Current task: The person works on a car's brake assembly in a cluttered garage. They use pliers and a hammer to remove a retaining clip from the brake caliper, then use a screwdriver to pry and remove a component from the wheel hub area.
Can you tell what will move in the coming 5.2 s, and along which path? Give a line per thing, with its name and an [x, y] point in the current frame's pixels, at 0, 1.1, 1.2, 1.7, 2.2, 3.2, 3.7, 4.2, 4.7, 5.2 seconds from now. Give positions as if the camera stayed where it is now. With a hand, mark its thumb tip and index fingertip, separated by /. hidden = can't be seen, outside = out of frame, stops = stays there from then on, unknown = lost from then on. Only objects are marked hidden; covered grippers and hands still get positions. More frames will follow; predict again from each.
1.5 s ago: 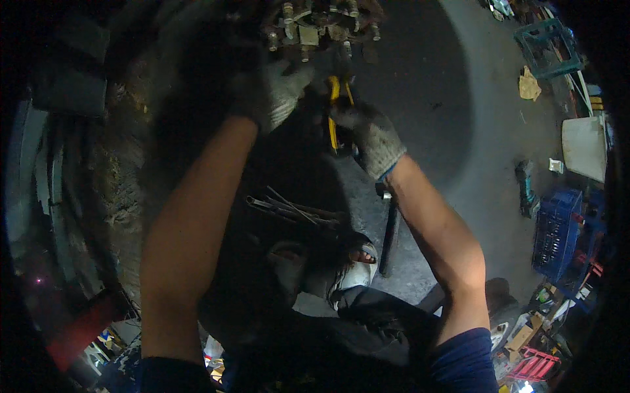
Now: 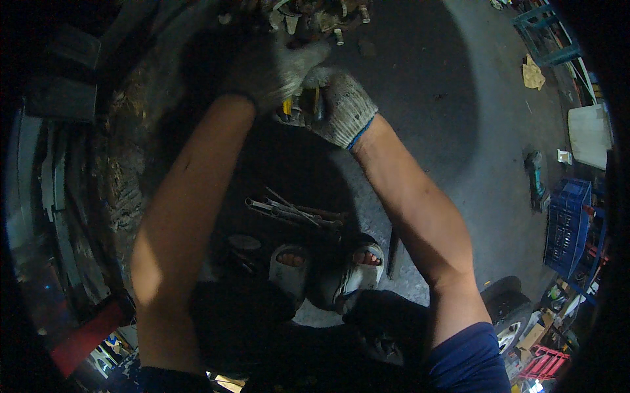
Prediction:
yellow-handled pliers: [303, 84] [320, 60] [319, 62] [318, 73] [316, 75] [319, 78] [323, 91] [316, 81] [312, 81] [325, 82]
ball-peen hammer: [394, 244] [394, 244] [394, 244] [394, 244] [408, 225] [330, 71] [379, 132] [387, 191] [391, 197] [396, 214]
left hand: [324, 56]/[314, 43] [336, 51]/[340, 49] [342, 56]/[347, 53] [337, 64]/[337, 75] [333, 75]/[328, 80] [325, 86]/[320, 93] [338, 108]/[333, 111] [338, 83]/[332, 87] [334, 82]/[325, 82] [346, 70]/[345, 79]
right hand: [294, 100]/[285, 88] [310, 92]/[307, 83] [314, 98]/[314, 94] [311, 137]/[317, 111] [401, 228]/[407, 216] [359, 95]/[373, 87] [380, 160]/[388, 160] [381, 203]/[386, 200] [385, 203]/[387, 183] [317, 109]/[314, 108]

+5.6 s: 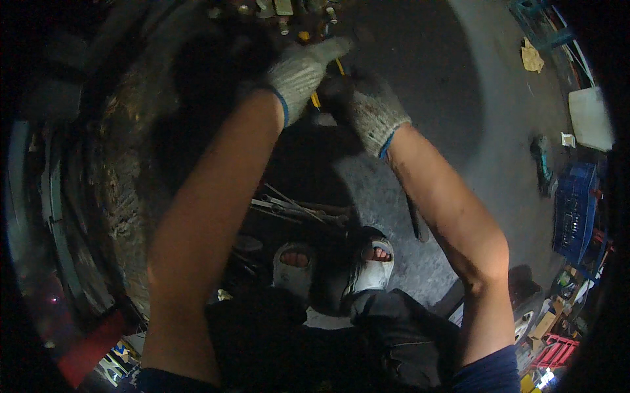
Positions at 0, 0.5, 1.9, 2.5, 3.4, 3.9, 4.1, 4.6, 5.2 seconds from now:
yellow-handled pliers: [322, 65] [317, 61] [311, 68] [311, 63] [318, 58] [315, 50] [315, 60] [312, 51] [321, 62]
left hand: [344, 45]/[340, 51] [342, 33]/[338, 41] [343, 50]/[326, 66] [340, 50]/[328, 50] [334, 65]/[320, 56] [335, 55]/[320, 43] [332, 69]/[323, 60] [328, 61]/[321, 57] [337, 45]/[326, 49]
right hand: [320, 100]/[320, 81] [310, 73]/[305, 79] [318, 85]/[303, 88] [301, 87]/[289, 77] [314, 83]/[319, 74] [304, 76]/[309, 65] [302, 80]/[305, 75] [301, 83]/[309, 70] [322, 86]/[314, 75]

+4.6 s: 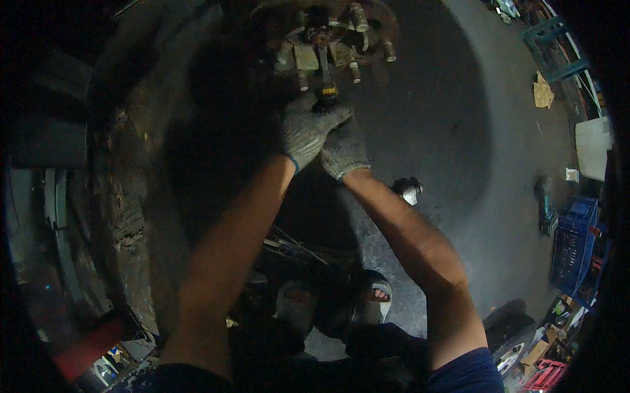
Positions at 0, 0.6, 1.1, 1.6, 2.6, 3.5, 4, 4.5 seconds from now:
yellow-handled pliers: [330, 98] [340, 125] [340, 111] [335, 109] [351, 160] [338, 127] [343, 121] [347, 112]
left hand: [346, 115]/[339, 107] [359, 111]/[346, 107] [352, 87]/[336, 85] [360, 91]/[333, 83] [367, 162]/[352, 153] [361, 104]/[338, 85] [371, 100]/[351, 81] [378, 109]/[350, 84]
right hand: [316, 129]/[324, 115] [340, 153]/[332, 135] [342, 122]/[321, 129] [339, 128]/[314, 130] [350, 175]/[340, 167] [338, 147]/[327, 142] [338, 140]/[329, 140] [340, 135]/[326, 132]

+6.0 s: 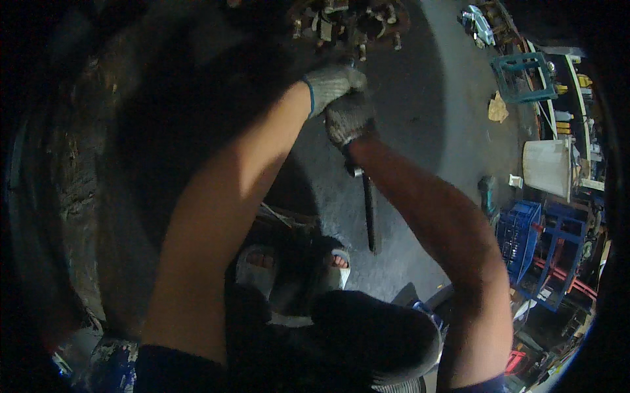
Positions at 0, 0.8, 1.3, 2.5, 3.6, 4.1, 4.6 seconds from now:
yellow-handled pliers: [350, 79] [347, 80] [354, 77] [298, 76] [301, 61] stops
ball-peen hammer: [368, 198] [368, 198] [368, 198] [368, 198] [405, 126] [447, 109] [378, 89]
left hand: [359, 86]/[362, 90] [367, 84]/[368, 87] [381, 75]/[386, 84] [322, 75]/[314, 82] [281, 85]/[278, 83] [291, 86]/[285, 89] [292, 87]/[284, 92]
right hand: [326, 111]/[326, 107] [317, 112]/[317, 106] [341, 119]/[341, 117] [317, 163]/[327, 133] [378, 167]/[388, 150] [404, 143]/[416, 126] [377, 115]/[389, 100]

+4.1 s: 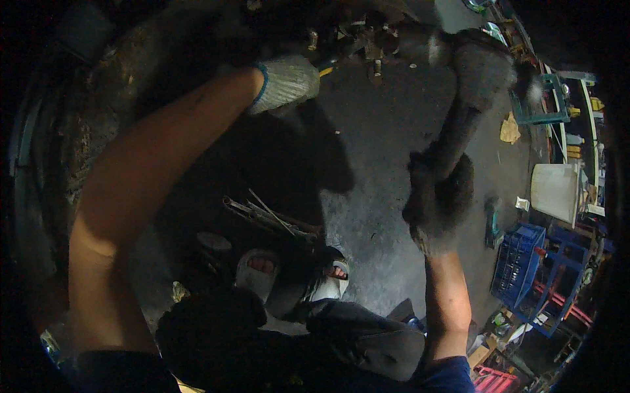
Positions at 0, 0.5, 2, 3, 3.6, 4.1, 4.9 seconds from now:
yellow-handled pliers: [319, 74] [321, 71] [331, 93] hidden hidden hidden [227, 276]
ball-peen hammer: [457, 133] [390, 107] [381, 107] [371, 216] [374, 216] [373, 215] [377, 222]
left hand: [305, 97]/[298, 99] [305, 97]/[297, 102] [321, 124]/[319, 130] [237, 226]/[236, 197] [216, 260]/[210, 243] [207, 258]/[203, 241] [228, 196]/[236, 178]
right hand: [410, 164]/[424, 148] [386, 133]/[400, 118] [386, 129]/[391, 119] [375, 221]/[374, 206] [359, 208]/[364, 199] [345, 215]/[349, 196] [317, 237]/[317, 219]

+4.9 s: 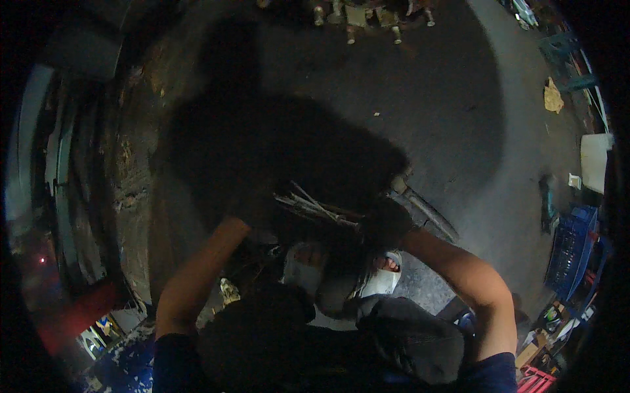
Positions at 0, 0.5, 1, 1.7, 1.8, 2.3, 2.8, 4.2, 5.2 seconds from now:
ball-peen hammer: [421, 204] [421, 204] [421, 204] [421, 204] [421, 204] [421, 204] [421, 204] [521, 214] [423, 212]
long black-handled screwdriver: [330, 214] [330, 137] [430, 102] [472, 83] [475, 81] [472, 85] [460, 81] [464, 78] [328, 200]
left hand: [271, 190]/[278, 171] [334, 173]/[335, 162] [446, 103]/[438, 108] [468, 65]/[465, 76] [471, 61]/[469, 71] [470, 75]/[449, 56] [506, 140]/[505, 133] [502, 105]/[506, 93] [374, 17]/[367, 19]
right hand: [366, 227]/[365, 207] [388, 213]/[403, 174] [453, 183]/[460, 154] [524, 157]/[518, 135] [532, 152]/[525, 129] [531, 155]/[518, 135] [480, 185]/[485, 156] [512, 205]/[506, 208] [408, 205]/[415, 188]

